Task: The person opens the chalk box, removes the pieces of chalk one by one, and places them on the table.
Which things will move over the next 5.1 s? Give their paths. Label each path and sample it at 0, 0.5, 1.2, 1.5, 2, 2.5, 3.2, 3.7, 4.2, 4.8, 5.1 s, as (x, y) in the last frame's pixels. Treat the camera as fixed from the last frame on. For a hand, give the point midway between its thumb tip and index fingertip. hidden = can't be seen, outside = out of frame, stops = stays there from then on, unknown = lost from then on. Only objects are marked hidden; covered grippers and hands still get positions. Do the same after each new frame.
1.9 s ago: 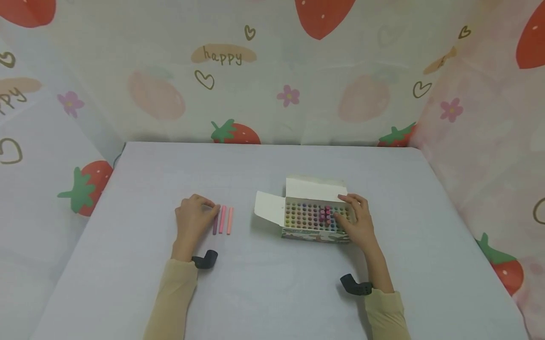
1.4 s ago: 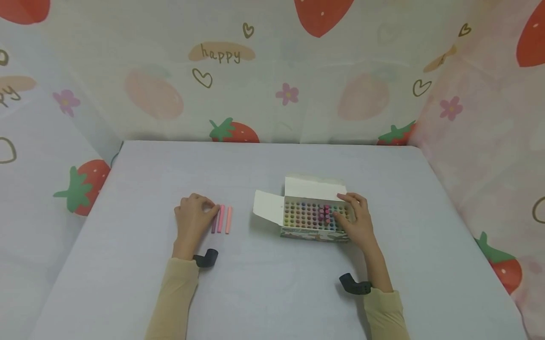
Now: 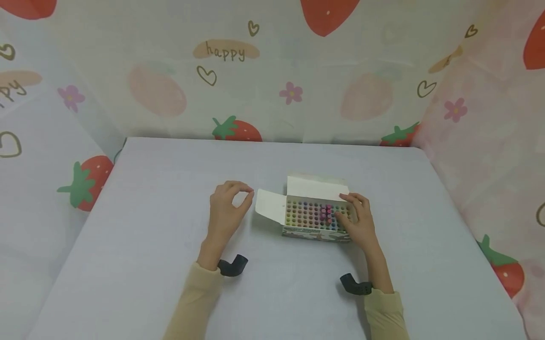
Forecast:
dark magenta chalk stick: (323, 215) (323, 215) (323, 215) (323, 215) (323, 215) (325, 215) (325, 213) (318, 212) (308, 208) (293, 207) (283, 207)
left hand: (251, 191) (278, 200) (309, 215) (313, 215) (315, 214) (316, 213) (316, 209) (310, 203) (302, 199) (287, 198) (276, 199)

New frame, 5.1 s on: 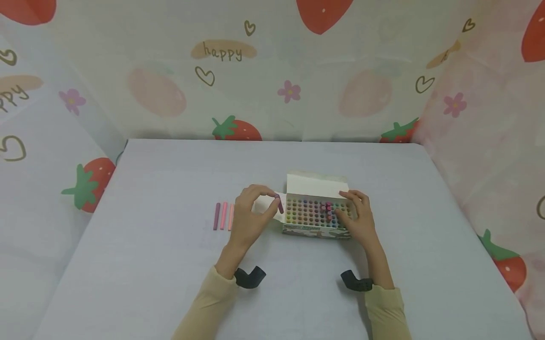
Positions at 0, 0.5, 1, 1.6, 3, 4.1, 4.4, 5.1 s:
dark magenta chalk stick: (280, 204) (261, 206) (247, 204) (224, 207) (207, 216) stops
left hand: (274, 196) (254, 199) (237, 198) (217, 199) (207, 202) (212, 201) (210, 201) (214, 192)

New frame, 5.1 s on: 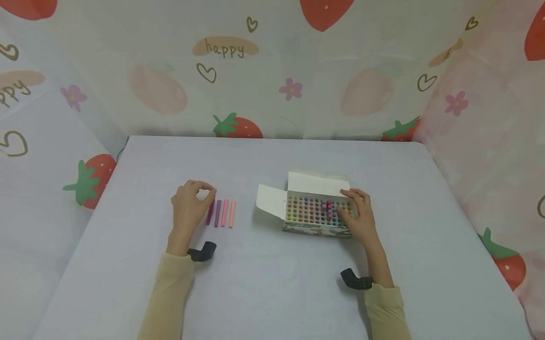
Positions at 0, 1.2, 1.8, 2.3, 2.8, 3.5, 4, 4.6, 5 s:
mauve chalk stick: (324, 208) (324, 208) (324, 208) (324, 208) (323, 208) (325, 203) (314, 198) (297, 196) (286, 197)
left hand: (215, 189) (286, 196) (308, 204) (314, 205) (315, 205) (316, 197) (305, 189) (289, 187) (280, 188)

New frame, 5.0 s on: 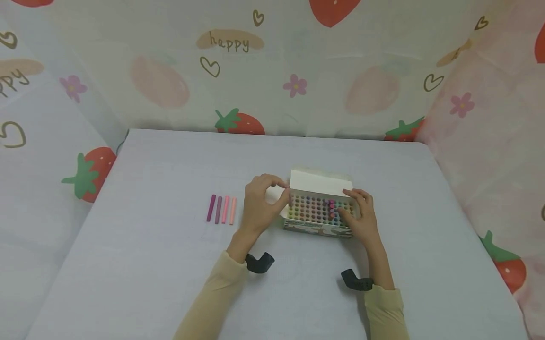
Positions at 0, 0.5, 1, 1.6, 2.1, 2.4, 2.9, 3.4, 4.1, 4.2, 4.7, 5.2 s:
mauve chalk stick: (289, 195) (271, 198) (252, 196) (232, 203) (208, 206) (203, 208) stops
left hand: (283, 187) (264, 189) (246, 189) (227, 193) (207, 193) (204, 195) (204, 193) (206, 195) (217, 180) (219, 179) (247, 181) (283, 190)

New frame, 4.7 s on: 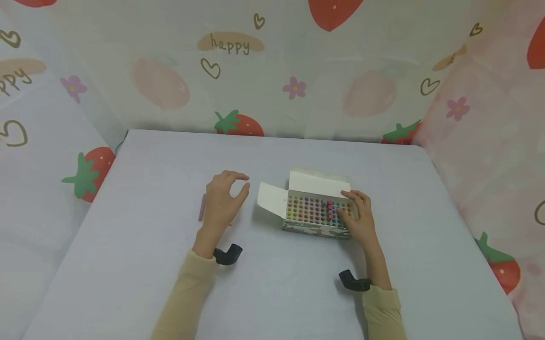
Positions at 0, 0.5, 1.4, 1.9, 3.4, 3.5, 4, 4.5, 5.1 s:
dark plum chalk stick: (324, 203) (324, 203) (324, 203) (324, 203) (323, 197) (321, 196) (303, 192) (278, 186) (246, 180)
left hand: (247, 181) (282, 191) (315, 200) (317, 199) (316, 190) (314, 190) (298, 186) (275, 178) (244, 174)

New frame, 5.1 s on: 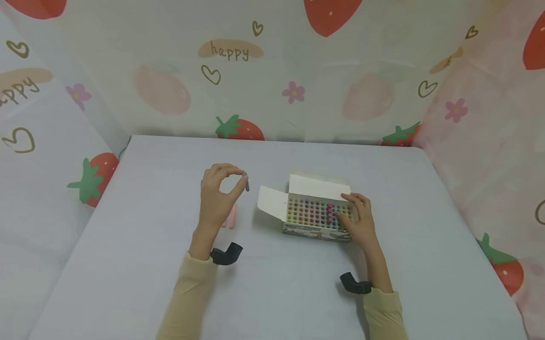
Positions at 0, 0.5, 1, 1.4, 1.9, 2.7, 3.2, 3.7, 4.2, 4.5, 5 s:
dark plum chalk stick: (246, 182) (225, 186) (203, 199) (195, 209) (196, 211) (197, 211) (196, 212) (196, 211) (197, 212) (197, 212) hidden
left hand: (244, 176) (224, 180) (204, 188) (197, 195) (199, 197) (202, 196) (200, 197) (200, 196) (200, 194) (204, 186) (226, 183)

